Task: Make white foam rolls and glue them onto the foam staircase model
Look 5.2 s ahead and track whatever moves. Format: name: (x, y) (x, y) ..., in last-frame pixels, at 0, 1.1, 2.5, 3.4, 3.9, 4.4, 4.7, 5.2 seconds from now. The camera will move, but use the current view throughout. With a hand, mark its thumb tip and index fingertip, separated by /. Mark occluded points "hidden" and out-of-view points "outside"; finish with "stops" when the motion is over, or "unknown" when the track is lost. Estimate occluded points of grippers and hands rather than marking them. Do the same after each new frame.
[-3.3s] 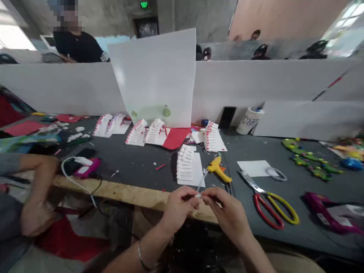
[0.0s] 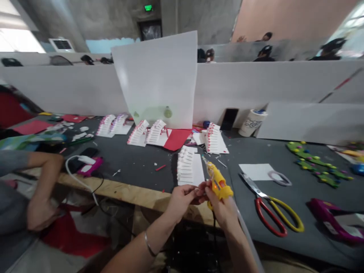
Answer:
small white foam roll: hidden (185, 177) (215, 173) (161, 182) (175, 192) (201, 187) stops
yellow hot glue gun: (217, 180) (222, 206) (254, 210) (255, 210) (222, 217) (224, 214) stops
left hand: (202, 189)/(203, 193) (185, 175)/(187, 178) (213, 172)/(213, 175) (161, 183)/(160, 183) (173, 190)/(175, 193) (200, 185)/(201, 187) stops
right hand: (206, 185)/(205, 185) (213, 215)/(212, 219) (263, 216)/(246, 228) (259, 216)/(245, 227) (222, 226)/(215, 233) (215, 224)/(216, 232) stops

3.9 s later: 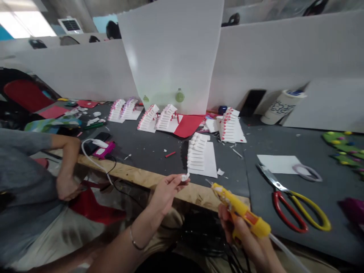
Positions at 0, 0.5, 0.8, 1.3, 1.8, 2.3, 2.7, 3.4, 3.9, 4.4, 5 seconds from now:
small white foam roll: (185, 177) (213, 175) (215, 176) (215, 174) (218, 174) (216, 175) (217, 176) (210, 172) (215, 177) (216, 181) (218, 180)
yellow hot glue gun: (238, 208) (238, 205) (239, 206) (239, 206) (246, 207) (241, 207) (242, 207) (248, 172) (240, 170) stops
left hand: (183, 176)/(185, 179) (213, 173)/(214, 175) (215, 173)/(216, 176) (213, 173)/(214, 176) (166, 186)/(163, 182) (217, 173)/(217, 176) (217, 174)/(217, 177) (207, 171)/(208, 174) (214, 175)/(216, 177) (217, 180)/(218, 182) (221, 179)/(223, 183)
right hand: (236, 215)/(226, 220) (227, 213)/(227, 219) (227, 212)/(228, 220) (227, 211)/(228, 220) (233, 214)/(232, 220) (229, 211)/(232, 220) (230, 211)/(234, 221) (239, 178)/(248, 182) (226, 180)/(221, 178) (222, 183)/(220, 185) (228, 189)/(220, 180)

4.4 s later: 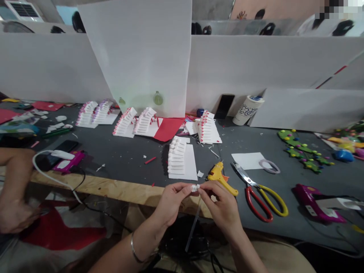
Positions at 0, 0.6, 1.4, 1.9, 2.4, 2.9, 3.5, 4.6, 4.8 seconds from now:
small white foam roll: (195, 188) (196, 187) (195, 185) (195, 182) (200, 184) (199, 185) (201, 181) stops
left hand: (194, 188)/(196, 189) (198, 186)/(200, 189) (197, 184)/(198, 188) (195, 181)/(196, 184) (202, 185)/(200, 183) (198, 189)/(202, 183) (198, 188)/(200, 179) (201, 186)/(202, 185) (198, 190)/(198, 177)
right hand: (200, 189)/(198, 191) (206, 196)/(197, 187) (207, 198)/(195, 186) (205, 192)/(192, 184) (202, 186)/(204, 189) (204, 186)/(197, 185) (202, 183)/(200, 185) (203, 187)/(201, 188) (203, 183)/(201, 186)

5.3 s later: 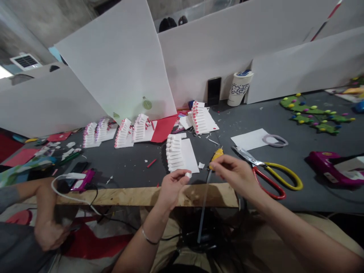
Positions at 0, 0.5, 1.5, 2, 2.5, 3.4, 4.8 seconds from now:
white rectangular foam sheet: (251, 140) (251, 140) (251, 140) (251, 140) (251, 140) (251, 140) (248, 114)
left hand: (190, 178)/(190, 174) (193, 184)/(191, 176) (173, 180)/(175, 191) (181, 174)/(183, 179) (185, 168)/(183, 174) (161, 173)/(166, 164) (177, 171)/(183, 167)
right hand: (211, 165)/(213, 172) (209, 171)/(210, 172) (210, 167)/(213, 173) (232, 130)/(226, 131) (235, 110)/(232, 111) (166, 166)/(167, 164) (252, 111)/(253, 114)

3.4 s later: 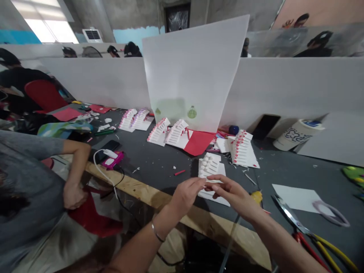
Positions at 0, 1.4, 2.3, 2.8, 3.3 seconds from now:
yellow hot glue gun: (256, 198) (256, 198) (256, 198) (256, 201) (269, 186)
white rectangular foam sheet: (297, 198) (309, 165) (210, 195) (191, 211) (203, 207)
left hand: (201, 188)/(206, 181) (206, 188)/(213, 187) (200, 189)/(194, 184) (185, 208)/(180, 203) (189, 215)/(189, 209)
right hand: (213, 185)/(208, 181) (316, 165)/(315, 168) (272, 199)/(272, 211) (267, 221)/(271, 224) (275, 200)/(272, 191)

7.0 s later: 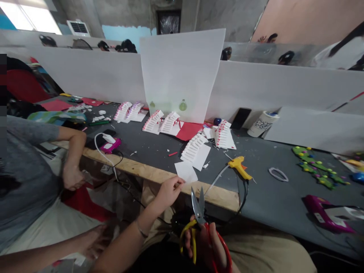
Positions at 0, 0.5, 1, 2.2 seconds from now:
white rectangular foam sheet: (186, 173) (189, 178) (193, 179) (175, 188)
scissors with red and yellow handles: (202, 227) (206, 230) (205, 226) (194, 224)
left hand: (182, 185)/(184, 188) (189, 187)/(190, 192) (186, 191)/(188, 193) (181, 204)/(181, 200)
right hand: (210, 223)/(191, 221) (214, 225)/(196, 225) (211, 220)/(196, 221) (202, 216)/(185, 222)

